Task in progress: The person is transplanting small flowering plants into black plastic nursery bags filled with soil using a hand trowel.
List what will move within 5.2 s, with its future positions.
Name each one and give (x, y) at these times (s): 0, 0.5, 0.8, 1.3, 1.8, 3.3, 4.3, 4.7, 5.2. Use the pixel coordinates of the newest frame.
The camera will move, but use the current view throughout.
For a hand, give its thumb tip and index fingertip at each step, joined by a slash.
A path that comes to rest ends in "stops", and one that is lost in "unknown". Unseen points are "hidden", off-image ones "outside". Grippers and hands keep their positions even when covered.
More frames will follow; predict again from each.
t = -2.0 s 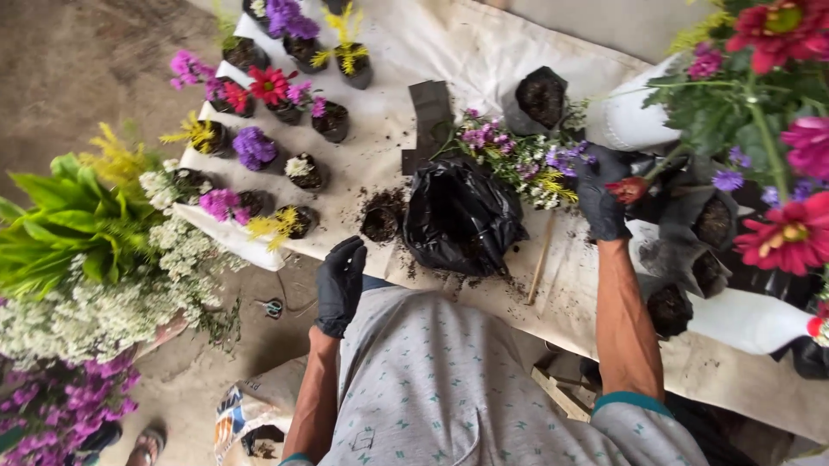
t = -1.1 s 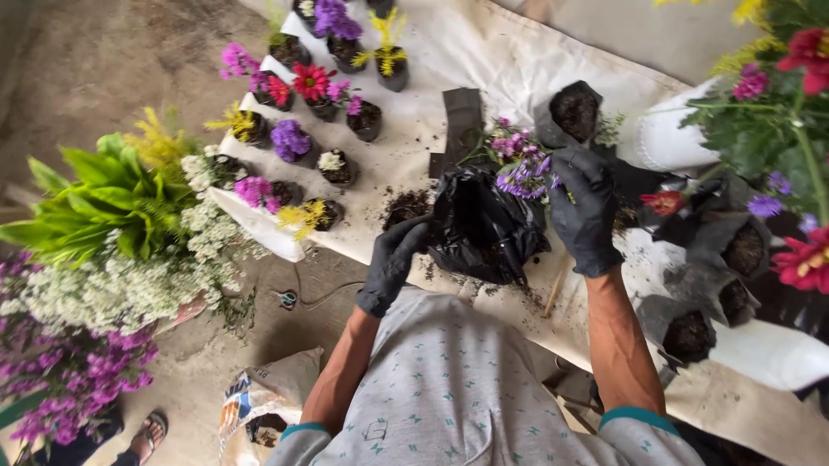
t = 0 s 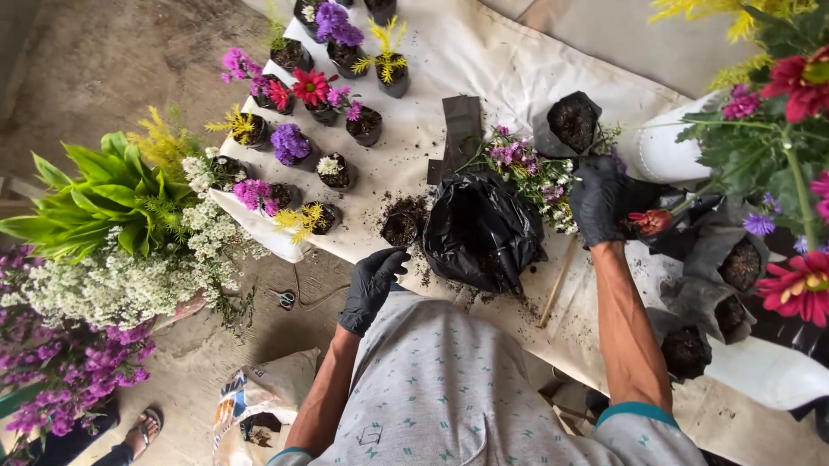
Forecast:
white flower sprig: (561, 215) (553, 202) (487, 212) (401, 194) (400, 214) (393, 229) (386, 245) (394, 256) (392, 254)
black hand trowel: (500, 259) (500, 259) (500, 259) (500, 259) (491, 270) (518, 261) (499, 245) (455, 226) (441, 221)
left hand: (408, 251)/(411, 249) (429, 237)/(425, 213) (455, 234)/(455, 206) (407, 218)/(398, 216) (397, 229)/(395, 222) (396, 232)/(392, 228) (396, 245)/(388, 236) (393, 260)/(394, 241) (390, 260)/(391, 240)
right hand: (572, 187)/(574, 177) (561, 202)/(562, 190) (504, 220)/(501, 208) (406, 227)/(412, 188) (466, 257)/(471, 237) (546, 284)/(543, 271) (527, 272)/(526, 254) (486, 243)/(482, 225) (476, 233)/(464, 216)

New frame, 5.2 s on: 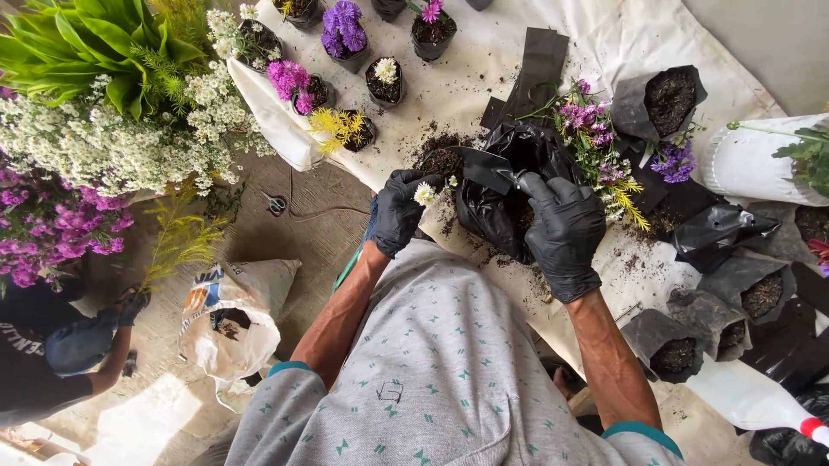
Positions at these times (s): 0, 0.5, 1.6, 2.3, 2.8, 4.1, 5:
white flower sprig: (427, 193) (431, 171) (439, 148) (438, 140) (439, 136) (427, 168) (441, 159)
black hand trowel: (496, 172) (487, 168) (530, 216) (552, 215) (491, 220) (489, 191) (486, 196)
left hand: (428, 200)/(433, 178) (436, 172)/(438, 163) (450, 162)/(451, 153) (439, 157)/(437, 153) (440, 156)/(438, 151) (425, 177)/(432, 126) (429, 170)/(433, 122)
right hand: (532, 195)/(528, 174) (534, 190)/(529, 169) (543, 249)/(547, 236) (567, 249)/(572, 234) (522, 244)/(525, 230) (521, 217)/(518, 201) (515, 221)/(512, 205)

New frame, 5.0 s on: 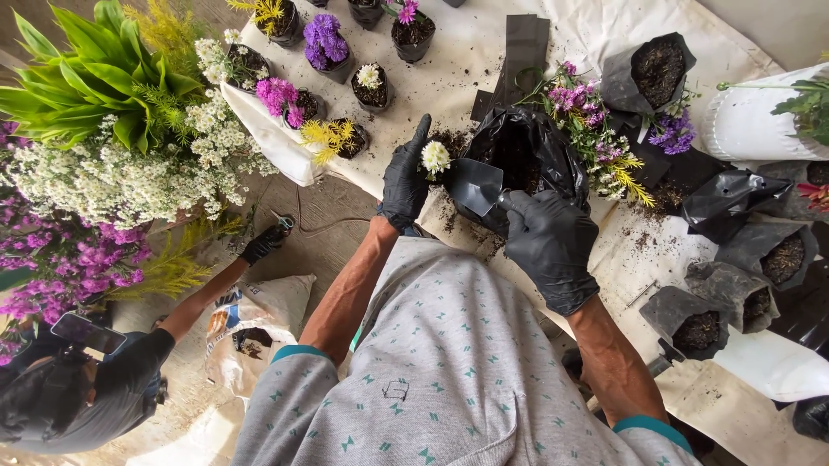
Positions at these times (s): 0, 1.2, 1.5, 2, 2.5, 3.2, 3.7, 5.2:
white flower sprig: (435, 158) (435, 178) (435, 181) (442, 181) (435, 159) (437, 166) stops
black hand trowel: (481, 188) (558, 189) (530, 173) (495, 150) (503, 178) (553, 177) (559, 194) (559, 194)
wooden stick: (576, 261) (576, 261) (576, 261) (576, 261) (576, 261) (576, 261) (576, 261) (486, 139)
left hand: (424, 170)/(423, 122) (438, 177)/(438, 167) (437, 179)/(439, 170) (435, 175)/(442, 168) (431, 171)/(430, 160) (421, 163)/(413, 149) stops
right hand: (512, 209)/(508, 194) (570, 226)/(582, 213) (556, 212)/(565, 198) (530, 184)/(529, 169) (526, 212)/(527, 199) (564, 213)/(575, 205) (578, 247)/(587, 249) (466, 143)/(470, 140)

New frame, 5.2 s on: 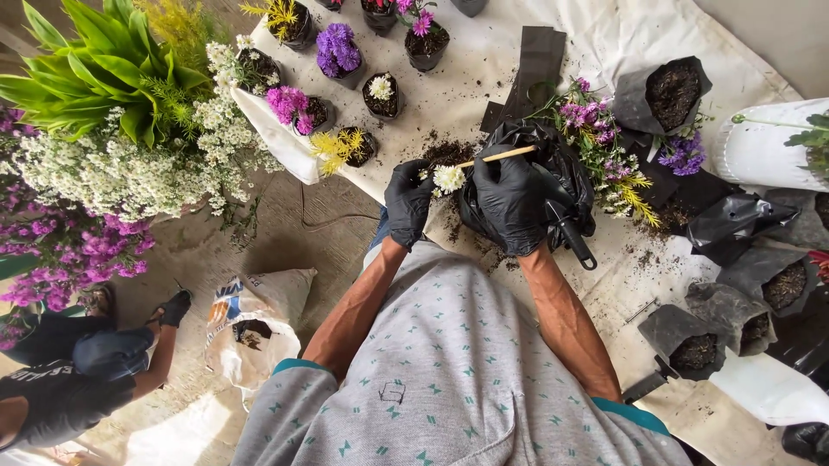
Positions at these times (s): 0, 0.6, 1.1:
wooden stick: (497, 157) (531, 103) (451, 149)
left hand: (436, 174)/(426, 162) (432, 178)/(418, 169) (436, 184)/(429, 186)
right hand: (476, 159)/(481, 158) (506, 139)/(504, 149) (465, 165)/(465, 171)

